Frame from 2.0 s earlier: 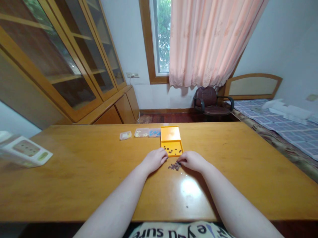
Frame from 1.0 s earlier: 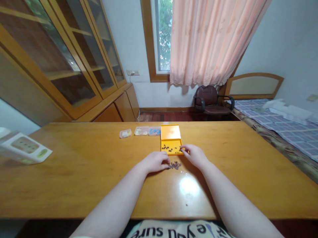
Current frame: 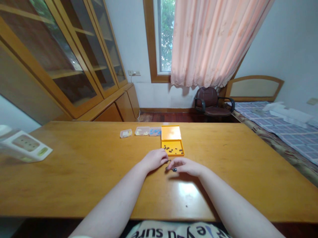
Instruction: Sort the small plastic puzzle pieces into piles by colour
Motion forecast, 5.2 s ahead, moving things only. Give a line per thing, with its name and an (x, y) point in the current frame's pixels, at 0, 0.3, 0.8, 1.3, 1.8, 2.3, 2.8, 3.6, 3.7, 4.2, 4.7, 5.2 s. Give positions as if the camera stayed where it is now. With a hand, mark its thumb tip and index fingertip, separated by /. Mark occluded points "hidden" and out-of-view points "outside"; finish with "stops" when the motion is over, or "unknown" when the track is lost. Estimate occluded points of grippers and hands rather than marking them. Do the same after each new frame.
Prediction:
left hand: (167, 160)/(166, 161) (166, 152)/(167, 152) (169, 168)/(168, 164) (168, 163)/(168, 164) (169, 162)/(168, 164) (166, 151)/(168, 149) (168, 161)/(171, 160) (167, 160)/(169, 161) (167, 161)/(168, 161) (165, 157)/(166, 158) (165, 160)/(165, 161) (165, 161)/(165, 161)
right hand: (174, 172)/(169, 170) (175, 159)/(175, 161) (184, 164)/(184, 162) (184, 163)/(184, 163) (186, 161)/(183, 162) (184, 160)/(183, 162) (184, 158)/(184, 161) (187, 161)/(183, 161) (186, 160)/(183, 162) (186, 157)/(185, 160) (181, 154)/(180, 154) (179, 161)/(178, 161)

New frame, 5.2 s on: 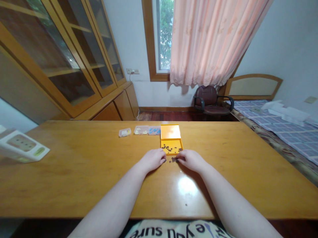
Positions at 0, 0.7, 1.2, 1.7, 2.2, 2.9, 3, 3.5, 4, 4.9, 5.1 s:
left hand: (164, 160)/(164, 160) (165, 153)/(166, 152) (163, 165)/(162, 161) (163, 161)/(161, 161) (163, 153)/(163, 154) (167, 159)/(169, 158) (169, 162)/(171, 160) (169, 161)/(170, 162) (168, 157)/(169, 157) (169, 161)/(171, 161) (170, 161)/(173, 159)
right hand: (178, 160)/(177, 160) (179, 158)/(178, 159) (176, 162)/(172, 161) (175, 163)/(173, 164) (182, 150)/(180, 148) (181, 160)/(179, 159) (180, 159)/(180, 160) (180, 160)/(179, 161) (180, 159)/(179, 161) (181, 155)/(180, 157) (179, 159)/(177, 160)

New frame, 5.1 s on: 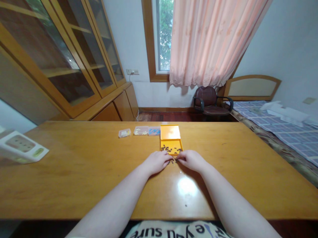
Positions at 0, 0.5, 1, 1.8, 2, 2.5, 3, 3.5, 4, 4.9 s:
small dark brown puzzle pieces: (175, 161) (175, 160) (176, 160) (176, 157) (172, 150) stops
left hand: (169, 162)/(173, 160) (168, 157)/(168, 157) (171, 166)/(169, 163) (169, 157)/(170, 154) (173, 163)/(175, 160) (170, 160)/(170, 161) (164, 150)/(165, 149) (175, 166)/(178, 161) (172, 162)/(172, 161) (173, 162)/(175, 160)
right hand: (179, 160)/(177, 161) (177, 162)/(175, 163) (178, 161)/(176, 162) (177, 158)/(177, 160) (181, 151)/(179, 149) (178, 160)/(176, 160) (177, 158)/(178, 161) (183, 154)/(182, 155) (184, 160)/(183, 161) (184, 158)/(182, 160)

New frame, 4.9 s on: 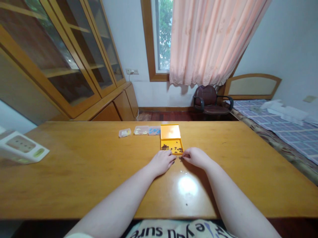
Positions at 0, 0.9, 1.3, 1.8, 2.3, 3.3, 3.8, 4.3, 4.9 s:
left hand: (174, 161)/(176, 159) (170, 159)/(168, 159) (169, 158)/(168, 158) (169, 157)/(172, 152) (172, 162)/(174, 159) (167, 150)/(168, 143) (166, 152)/(159, 132) (167, 157)/(162, 134) (167, 157)/(164, 135)
right hand: (184, 158)/(183, 159) (184, 161)/(182, 160) (184, 161)/(182, 163) (184, 154)/(183, 155) (183, 161)/(181, 163) (182, 149)/(180, 147) (180, 148)/(183, 136) unknown

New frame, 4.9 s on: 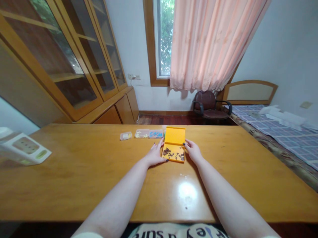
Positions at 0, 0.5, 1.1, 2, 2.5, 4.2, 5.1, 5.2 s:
yellow hinged plastic case: (174, 146) (175, 152) (172, 151) stops
clear box of green pieces: hidden (170, 135) (170, 135) (171, 135) (172, 134) hidden (172, 152) (172, 152)
clear box of blue pieces: (156, 134) (156, 134) (156, 134) (156, 134) (156, 134) (174, 147) stops
left hand: (167, 160)/(165, 138) (168, 159)/(165, 139) (167, 157)/(169, 144) (166, 154)/(167, 145) (165, 154)/(167, 144) (171, 150)/(173, 140) (162, 142)/(160, 131) (151, 140)/(147, 131)
right hand: (183, 143)/(182, 140) (181, 150)/(178, 146) (177, 159)/(176, 145) (175, 139)/(177, 130) (175, 139)/(176, 130) (176, 155)/(178, 140) stops

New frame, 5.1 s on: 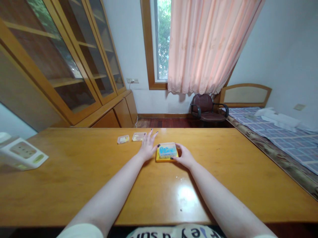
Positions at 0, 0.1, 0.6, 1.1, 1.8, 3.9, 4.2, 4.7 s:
yellow hinged plastic case: (166, 156) (166, 156) (166, 156) (166, 156) (166, 156) (167, 155) (173, 149) (193, 142)
clear box of green pieces: (168, 155) (168, 155) (168, 155) (168, 155) (168, 155) (168, 152) (174, 147) (195, 141)
clear box of blue pieces: (168, 149) (168, 149) (168, 149) (168, 149) (168, 149) (169, 150) (175, 144) (195, 139)
clear box of pale yellow pieces: (139, 136) (140, 136) (148, 143) (168, 144) (168, 147) (169, 146) (176, 141) (197, 137)
small clear box of yellow pieces: (123, 139) (123, 139) (123, 139) (123, 139) (123, 139) (169, 140) (176, 136) (197, 132)
left hand: (158, 145)/(157, 134) (148, 143)/(144, 134) (149, 147)/(149, 140) (167, 149)/(169, 140) (157, 145)/(154, 133) (153, 150)/(149, 139) (152, 152)/(151, 146) (153, 153)/(152, 148)

